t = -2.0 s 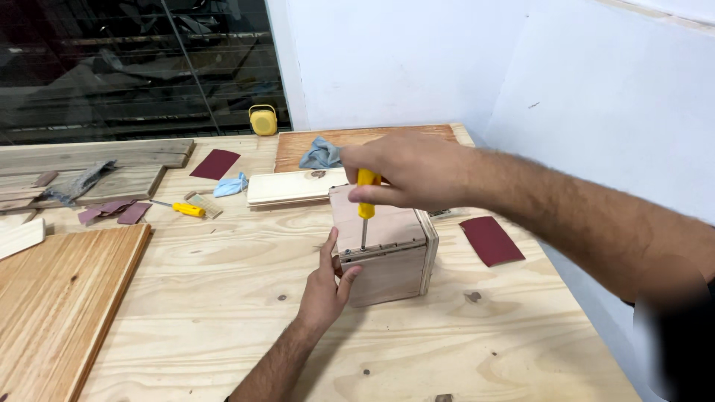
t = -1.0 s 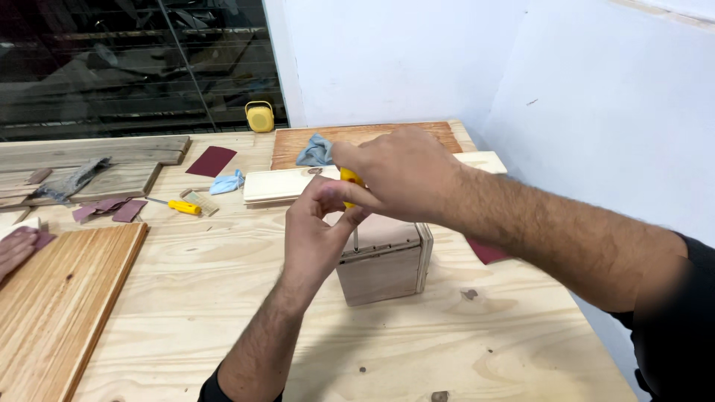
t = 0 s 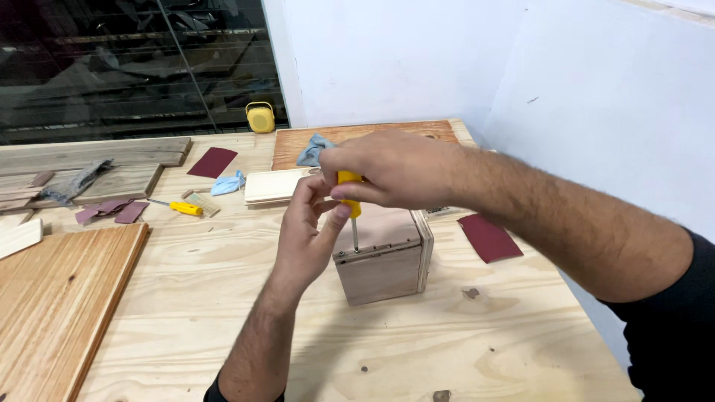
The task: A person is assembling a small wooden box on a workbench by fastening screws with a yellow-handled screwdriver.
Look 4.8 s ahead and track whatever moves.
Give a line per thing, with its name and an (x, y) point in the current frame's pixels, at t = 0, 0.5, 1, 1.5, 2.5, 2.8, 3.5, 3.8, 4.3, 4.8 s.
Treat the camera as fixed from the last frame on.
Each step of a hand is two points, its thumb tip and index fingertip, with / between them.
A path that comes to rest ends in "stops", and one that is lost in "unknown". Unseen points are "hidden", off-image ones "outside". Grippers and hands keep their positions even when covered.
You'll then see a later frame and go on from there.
yellow-handled screwdriver: (352, 209) (353, 204) (351, 212) (348, 212) (358, 207) (352, 203) (351, 203) (289, 199) (285, 209) (346, 216)
left hand: (348, 203)/(340, 181) (352, 213)/(363, 199) (342, 208)/(373, 208) (367, 218)/(345, 213) (366, 213)/(356, 199) (343, 202)/(369, 189) (361, 206)/(367, 192) (301, 198)/(303, 187) (280, 198)/(302, 198) (337, 229)/(353, 203)
right hand: (332, 194)/(339, 188) (329, 209)/(342, 182) (333, 200)/(332, 185) (327, 192)/(341, 183) (339, 190)/(346, 164) (348, 193)/(326, 159) (370, 204)/(338, 153) (356, 251)/(364, 239) (398, 169)/(396, 165) (427, 158)/(431, 151)

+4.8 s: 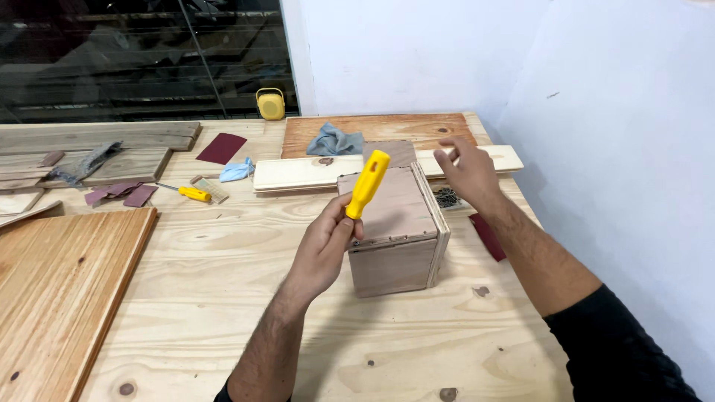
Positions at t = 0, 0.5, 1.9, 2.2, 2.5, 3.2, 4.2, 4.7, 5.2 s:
yellow-handled screwdriver: (355, 208) (387, 186) (352, 201) (357, 195) (345, 195) (351, 194) (353, 191) (359, 189) (331, 193)
left hand: (345, 221)/(362, 195) (313, 204)/(309, 196) (350, 254)/(341, 225) (350, 254)/(341, 225) (350, 254)/(341, 225) (342, 188)/(359, 168) (364, 199)/(354, 177) (356, 196)/(366, 179) (348, 189)/(326, 177)
right hand: (439, 151)/(444, 143) (386, 163)/(393, 119) (338, 180)/(321, 145) (341, 169)/(329, 125) (344, 171)/(324, 129) (361, 154)/(317, 149) (337, 188)/(324, 133) (347, 189)/(318, 139) (365, 233)/(364, 224)

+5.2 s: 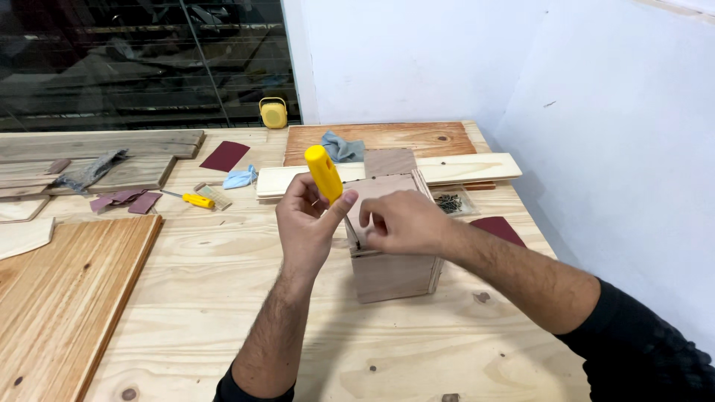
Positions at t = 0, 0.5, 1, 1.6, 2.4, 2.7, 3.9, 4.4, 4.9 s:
yellow-handled screwdriver: (336, 198) (283, 203) (286, 214) (298, 221) (459, 263) (446, 275) (493, 260) (477, 237) (480, 253)
small wooden box: (393, 240) (393, 240) (393, 240) (393, 240) (393, 240) (393, 240) (402, 225) (410, 220) (412, 224)
small dark screw: (359, 246) hidden hidden (450, 174) hidden hidden hidden hidden hidden
left hand: (353, 194)/(332, 182) (274, 188)/(267, 185) (267, 195)/(288, 195) (297, 200)/(309, 197) (403, 256)/(398, 240) (326, 212)/(323, 177) (347, 221)/(354, 200) (392, 232)/(389, 208) (381, 235)/(382, 213)
right hand: (369, 237)/(368, 228) (353, 243)/(364, 243) (354, 250)/(357, 248) (455, 175)/(454, 167) (470, 200)/(481, 184) (423, 277)/(427, 275) (452, 220)/(444, 211) (469, 203)/(471, 198) (467, 204)/(456, 212)

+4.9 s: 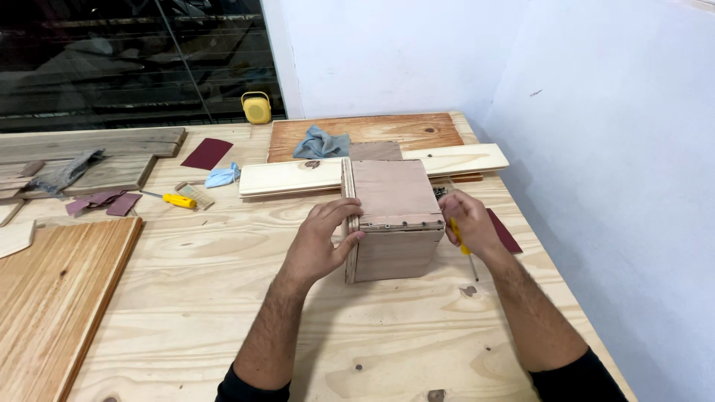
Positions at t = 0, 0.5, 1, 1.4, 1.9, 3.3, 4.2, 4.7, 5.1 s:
yellow-handled screwdriver: (464, 247) (457, 231) (454, 182) (398, 174) (381, 174) (377, 180) (380, 180) (385, 182) (412, 161)
right hand: (450, 198)/(439, 207) (446, 202)/(454, 205) (484, 132)/(485, 125) (402, 132)/(406, 120) (369, 137)/(377, 120) (385, 164)/(370, 150) (393, 167)/(362, 151) (391, 169)/(367, 148) (406, 146)/(410, 127)

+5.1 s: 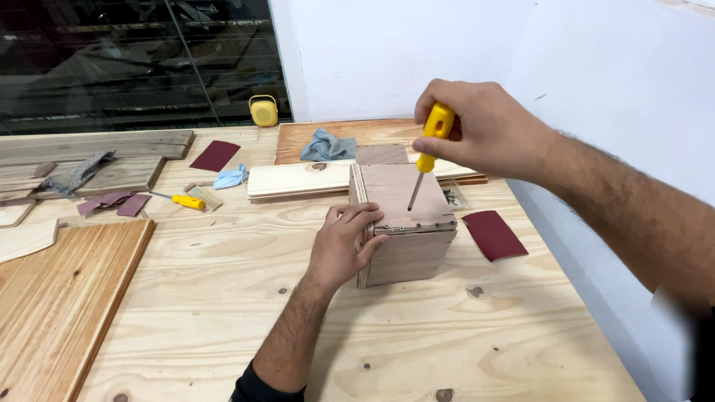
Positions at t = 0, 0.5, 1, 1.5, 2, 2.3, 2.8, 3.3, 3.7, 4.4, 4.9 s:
yellow-handled screwdriver: (427, 160) (433, 188) (432, 187) (425, 194) (436, 191) (431, 193) (436, 192) (431, 195) (433, 196) stops
right hand: (421, 144)/(425, 126) (435, 171)/(439, 155) (431, 170)/(438, 153) (423, 184)/(428, 173) (440, 169)/(449, 174) (439, 189)/(443, 175) (456, 185)/(437, 176) (452, 195)/(442, 188) (451, 194)/(441, 185) (449, 185)/(432, 158) (441, 188)/(423, 177)

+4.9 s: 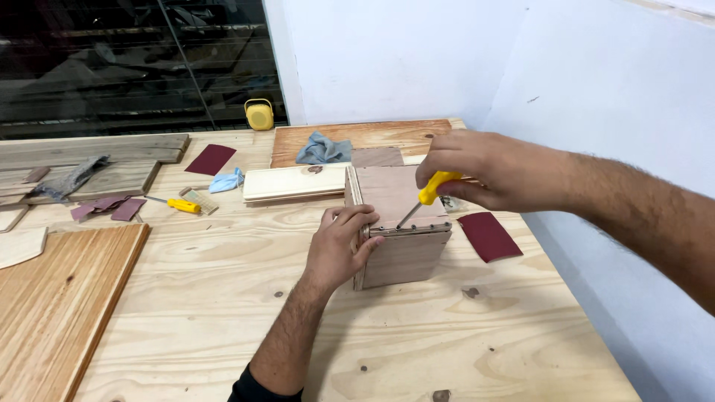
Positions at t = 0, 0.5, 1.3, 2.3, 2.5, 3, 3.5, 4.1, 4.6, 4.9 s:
right hand: (435, 190)/(417, 180) (447, 192)/(443, 185) (433, 167)/(428, 147) (447, 177)/(457, 175) (453, 189)/(440, 181) (444, 182)/(436, 175) (438, 179)/(429, 169) (441, 177)/(431, 167) (433, 172)/(441, 167) (421, 185)/(433, 146)

